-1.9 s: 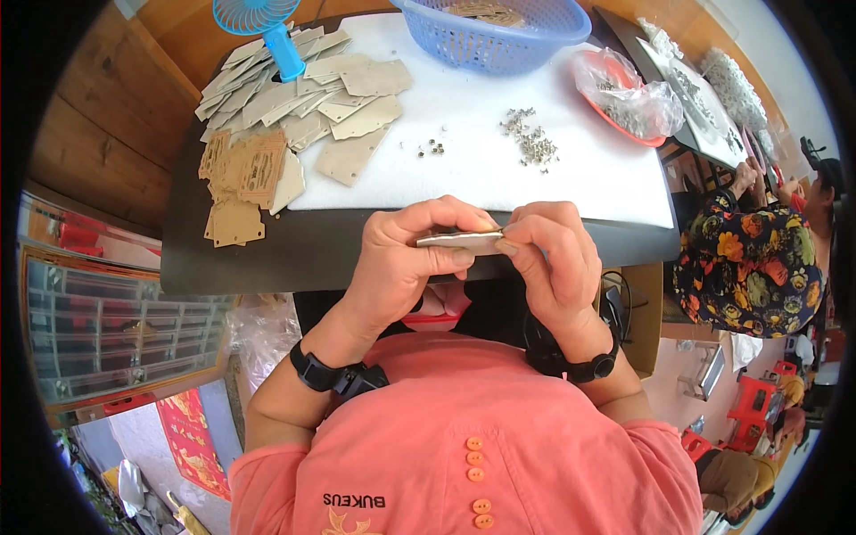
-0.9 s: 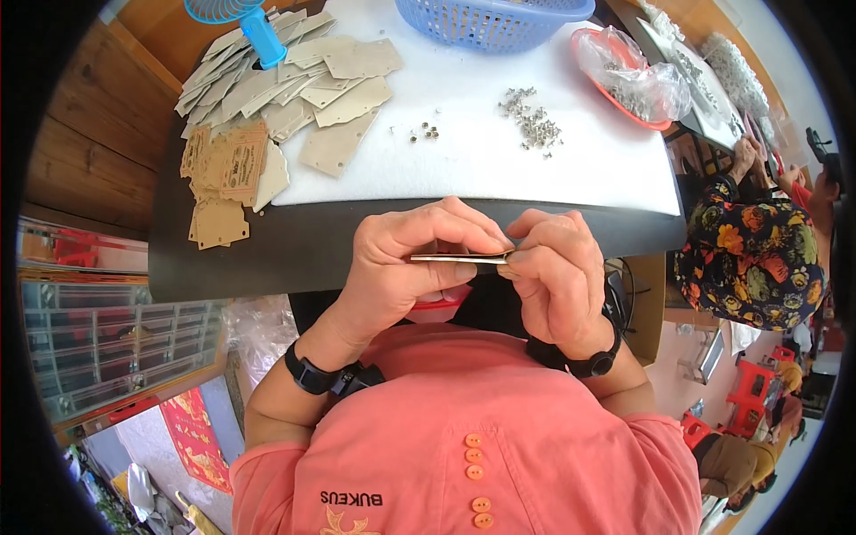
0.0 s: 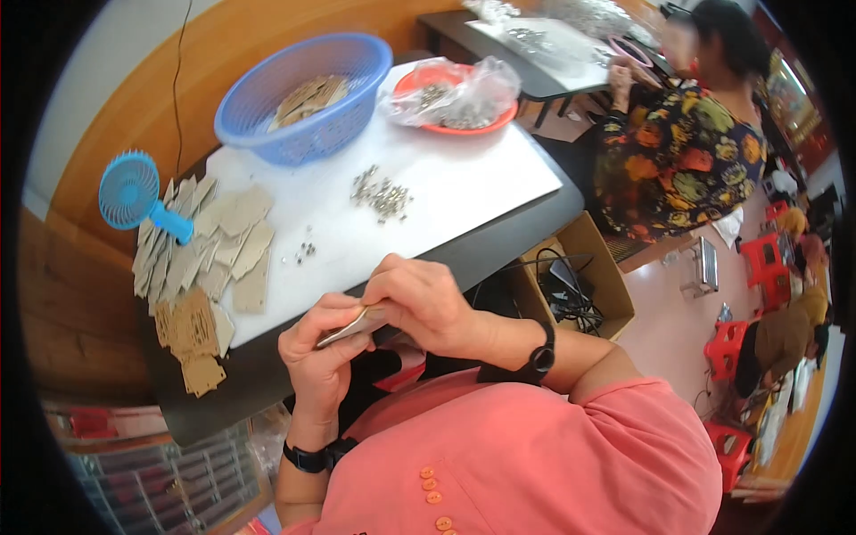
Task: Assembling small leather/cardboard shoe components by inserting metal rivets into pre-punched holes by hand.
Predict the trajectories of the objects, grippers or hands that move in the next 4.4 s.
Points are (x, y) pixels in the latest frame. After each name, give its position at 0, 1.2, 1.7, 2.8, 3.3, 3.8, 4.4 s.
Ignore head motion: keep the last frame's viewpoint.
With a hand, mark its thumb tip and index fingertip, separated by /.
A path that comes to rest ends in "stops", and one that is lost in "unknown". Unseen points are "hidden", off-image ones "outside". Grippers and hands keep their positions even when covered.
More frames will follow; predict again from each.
beige card with brown printed label: (350, 325) (352, 307) (358, 309) (355, 309) (351, 306) stops
small metal rivet: hidden hidden hidden hidden hidden (352, 238) (340, 251)
left hand: (366, 338)/(359, 311) (351, 325)/(338, 282) (356, 325)/(345, 282) (351, 323)/(342, 282) (348, 323)/(339, 282) (347, 322)/(335, 284) (343, 317)/(329, 285)
right hand: (373, 310)/(376, 300) (383, 211)/(377, 198) (374, 172)/(374, 167) (377, 193)/(375, 192) (372, 209)/(366, 205) (361, 234)/(361, 231) (350, 249)/(349, 244)

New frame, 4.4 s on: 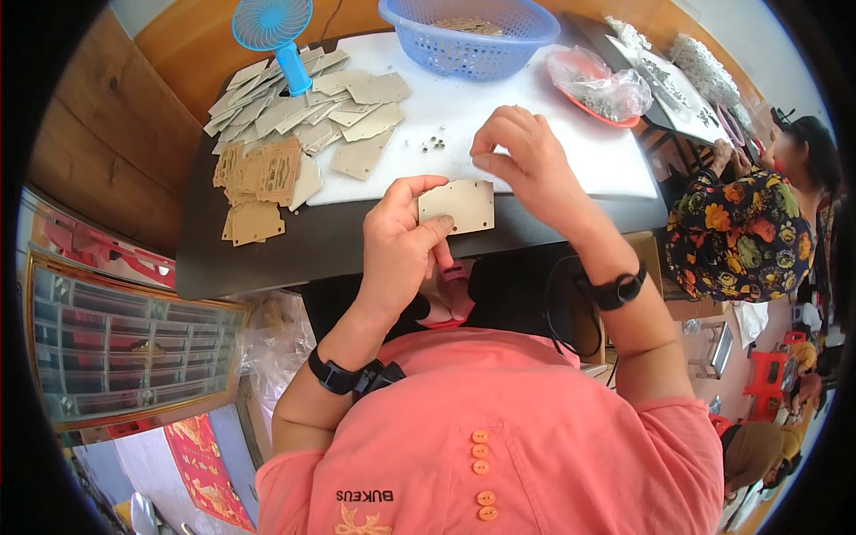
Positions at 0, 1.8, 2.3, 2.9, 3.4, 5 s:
beige card with brown printed label: (456, 207) (461, 223) (461, 225) (466, 217) stops
small metal rivet: (472, 158) (465, 194) hidden hidden hidden (478, 197)
left hand: (449, 218)/(444, 185) (457, 234)/(459, 196) (457, 237)/(458, 196) (452, 221)/(446, 200) (459, 229)/(455, 198) (451, 222)/(450, 196)
right hand: (482, 161)/(484, 155) (470, 202)/(474, 185) (465, 198)/(467, 188) (486, 201)/(480, 191) (493, 202)/(484, 194) (539, 159)/(538, 157)

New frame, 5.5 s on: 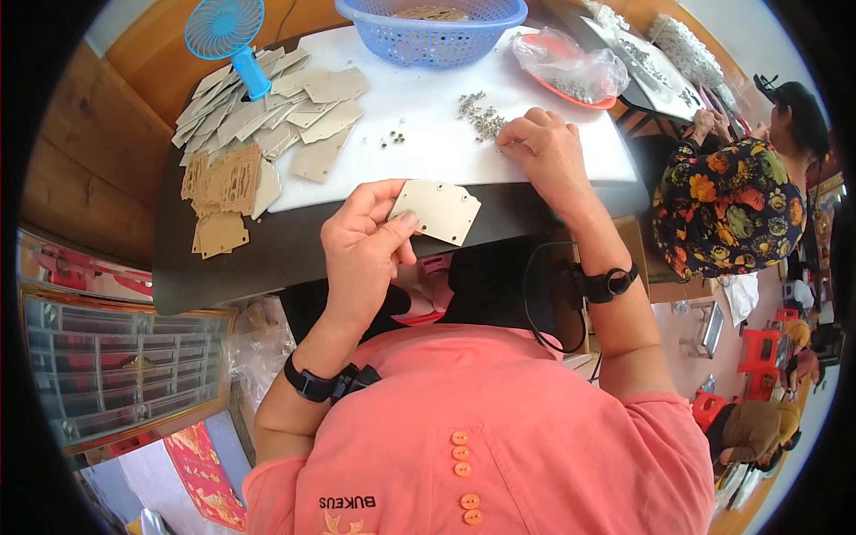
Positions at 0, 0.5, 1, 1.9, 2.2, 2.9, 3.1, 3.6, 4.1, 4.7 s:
beige card with brown printed label: (434, 211) (434, 210) (436, 206) (435, 206) (435, 203) (431, 202) (419, 204) (424, 210) (444, 213) (465, 220)
small metal rivet: hidden hidden hidden (498, 148) (494, 145) (422, 178) (409, 187) hidden hidden hidden
right hand: (508, 147)/(503, 145) (515, 149)/(514, 147) (524, 149)/(524, 142) (507, 148)/(506, 145) (504, 144)/(504, 144) (437, 181)/(437, 171) (422, 191)/(422, 180) (423, 192)/(425, 180) (440, 191)/(447, 181) (458, 190)/(452, 187)

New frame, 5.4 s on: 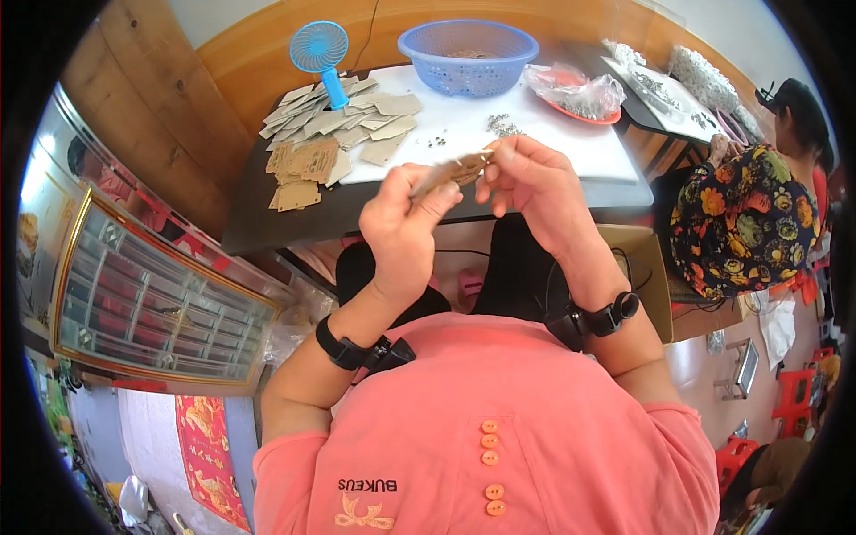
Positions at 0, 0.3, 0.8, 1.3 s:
right hand: (497, 157)/(489, 160) (478, 175)/(483, 177) (484, 182)/(483, 177) (413, 303)/(423, 294)

